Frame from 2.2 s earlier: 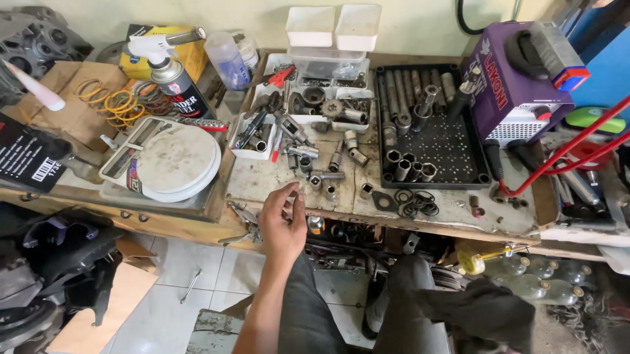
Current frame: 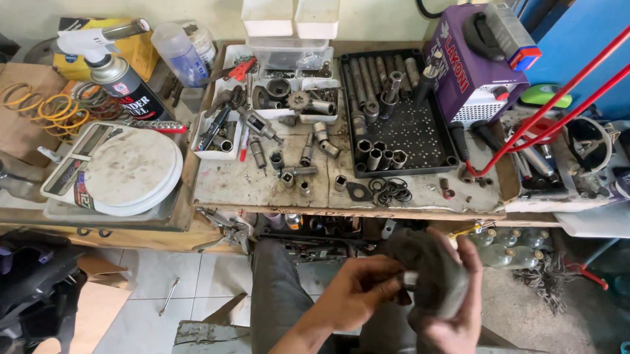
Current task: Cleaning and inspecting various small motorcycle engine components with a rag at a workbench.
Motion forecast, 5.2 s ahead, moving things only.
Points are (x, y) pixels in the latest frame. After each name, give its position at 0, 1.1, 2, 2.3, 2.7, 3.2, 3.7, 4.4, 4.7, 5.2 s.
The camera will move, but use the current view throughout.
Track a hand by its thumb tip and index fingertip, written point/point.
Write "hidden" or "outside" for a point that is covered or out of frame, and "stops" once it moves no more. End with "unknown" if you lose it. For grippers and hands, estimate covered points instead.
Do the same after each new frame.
dark gray rag: (433, 275) (429, 313) (406, 310) (399, 326) (374, 274) (339, 294) stops
long chrome socket: (407, 280) (410, 292) (391, 284) (390, 282) (409, 233) (373, 109) (414, 107) (407, 99) stops
left hand: (399, 290)/(412, 278) (411, 300)/(402, 264) (391, 293)/(399, 269) (408, 293)/(390, 251) (373, 286)/(384, 274) (331, 296)/(336, 298) (333, 298)/(340, 298) (332, 298)/(340, 301) (332, 297)/(340, 299) (333, 294)/(336, 305)
right hand: (390, 309)/(441, 247) (433, 266)/(412, 278) (382, 325)/(388, 299) (392, 302)/(388, 287) (402, 240)/(398, 228) (372, 122)/(394, 121) (417, 119)/(421, 105) (408, 105)/(418, 98) (413, 104)/(415, 100) (413, 107)/(416, 102)

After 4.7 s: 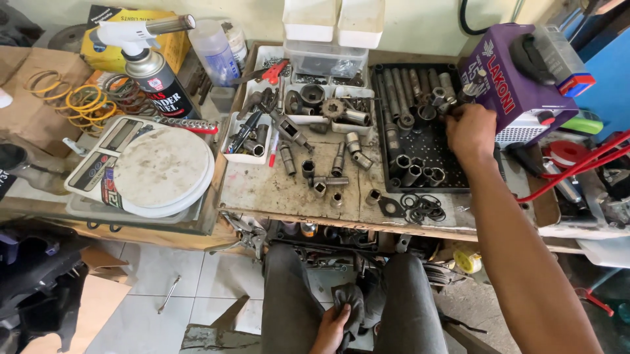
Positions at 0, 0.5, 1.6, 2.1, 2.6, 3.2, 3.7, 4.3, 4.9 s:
dark gray rag: (352, 307) (354, 304) (463, 293) (488, 299) (533, 310) (442, 282) (482, 280) (429, 293) (403, 321)
slotted cylindrical metal puller tool: (289, 130) (289, 130) (289, 130) (294, 128) (348, 148) (425, 282) (431, 278) (404, 282) (391, 289)
left hand: (347, 306)/(353, 309) (347, 304)/(349, 315) (358, 244)/(358, 230) (290, 123)/(292, 123) (357, 161)/(366, 138) (426, 291)/(425, 270) (437, 293)/(436, 266) (429, 306)/(417, 289) (424, 319)/(409, 276)
right hand: (452, 119)/(454, 115) (452, 122)/(454, 117) (495, 312)/(497, 317) unknown

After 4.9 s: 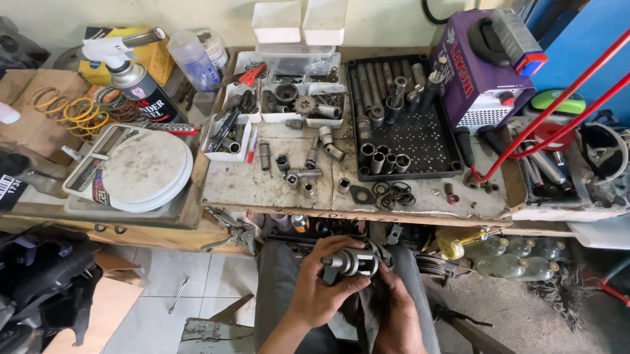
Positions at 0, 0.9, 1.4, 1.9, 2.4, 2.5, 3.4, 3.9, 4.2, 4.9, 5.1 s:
dark gray rag: (368, 295) (358, 295) (357, 304) (347, 274) (355, 288) (356, 288) (380, 281) (342, 255) (351, 258) (359, 314) (352, 313)
slotted cylindrical metal puller tool: (354, 264) (327, 245) (328, 246) (340, 263) (345, 271) (346, 272) (354, 285) (367, 268) (384, 269) (363, 269) (355, 264)
left hand: (371, 284)/(360, 245) (312, 242)/(335, 230) (307, 237)/(337, 232) (304, 251)/(354, 242) (345, 306)/(352, 247) (343, 304)/(351, 248) (319, 274)/(364, 262) (339, 291)/(360, 249) (350, 269)/(358, 266) (365, 274)/(372, 254) (356, 265)/(358, 237)
right hand: (386, 271)/(366, 262) (346, 302)/(351, 293) (349, 305)/(351, 306) (360, 298)/(360, 284) (364, 266)/(365, 255) (369, 262)/(366, 253) (373, 278)/(380, 269) (361, 292)/(374, 272) (394, 284)/(391, 269) (382, 285)/(382, 261) (377, 306)/(368, 288)

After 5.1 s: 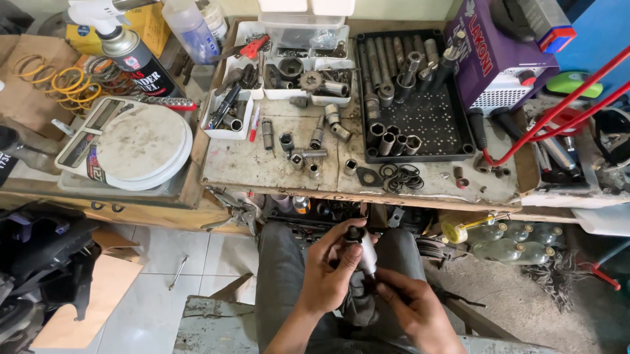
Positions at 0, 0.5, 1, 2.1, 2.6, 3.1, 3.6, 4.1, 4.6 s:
dark gray rag: (359, 300) (355, 303) (363, 305) (359, 298) (352, 295) (355, 309) (360, 305) (359, 300) (372, 300)
slotted cylindrical metal puller tool: (362, 251) (366, 256) (368, 261) (378, 263) (362, 251) (372, 261) (376, 263) (365, 260) (350, 246)
left hand: (364, 252)/(366, 223) (384, 268)/(376, 249) (386, 274)/(378, 252) (396, 286)/(358, 209) (356, 247)/(358, 232) (391, 280)/(376, 254) (400, 284)/(379, 262) (363, 260)/(362, 238) (335, 239)/(342, 227)
right hand: (382, 291)/(373, 273) (380, 294)/(371, 280) (381, 296)/(373, 294) (381, 299)/(370, 285) (385, 283)/(379, 273) (385, 287)/(385, 276) (381, 290)/(387, 276) (381, 310)/(378, 297) (414, 313)/(413, 303)

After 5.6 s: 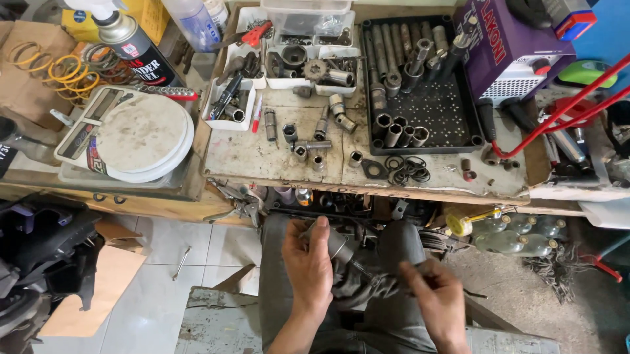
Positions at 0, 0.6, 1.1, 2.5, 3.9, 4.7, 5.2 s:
dark gray rag: (366, 280) (364, 306) (355, 317) (319, 300) (317, 292) stops
slotted cylindrical metal puller tool: (337, 246) (355, 251) (368, 247) (477, 68) (459, 62) (461, 57) (456, 65)
left hand: (323, 223)/(317, 242) (359, 241)/(355, 236) (386, 259)/(380, 236) (312, 249)/(319, 259) (288, 250)/(305, 263) stops
right hand: (407, 274)/(410, 275) (382, 282)/(384, 276) (391, 289)/(385, 260) (472, 70)/(482, 52) (441, 73)/(466, 63) (447, 72)/(467, 65) (454, 89)/(469, 85)

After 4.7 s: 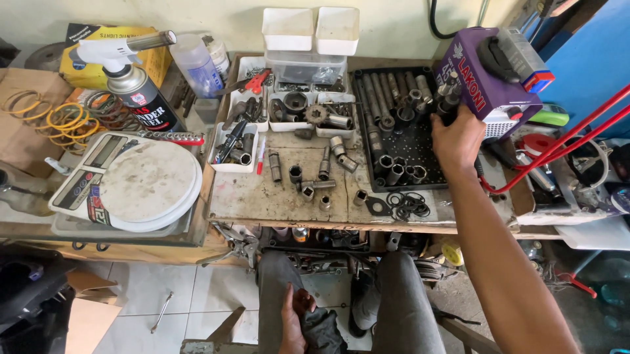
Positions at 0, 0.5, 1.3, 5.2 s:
dark gray rag: (322, 330) (322, 328) (371, 293) hidden
short dark hex socket: (295, 174) (295, 174) (295, 174) (369, 250)
left hand: (289, 286)/(306, 299) (289, 285)/(306, 297) (366, 281)/(368, 286) (373, 267)/(336, 223)
right hand: (438, 117)/(454, 111) (448, 133)/(461, 130) (382, 307)/(380, 296) unknown

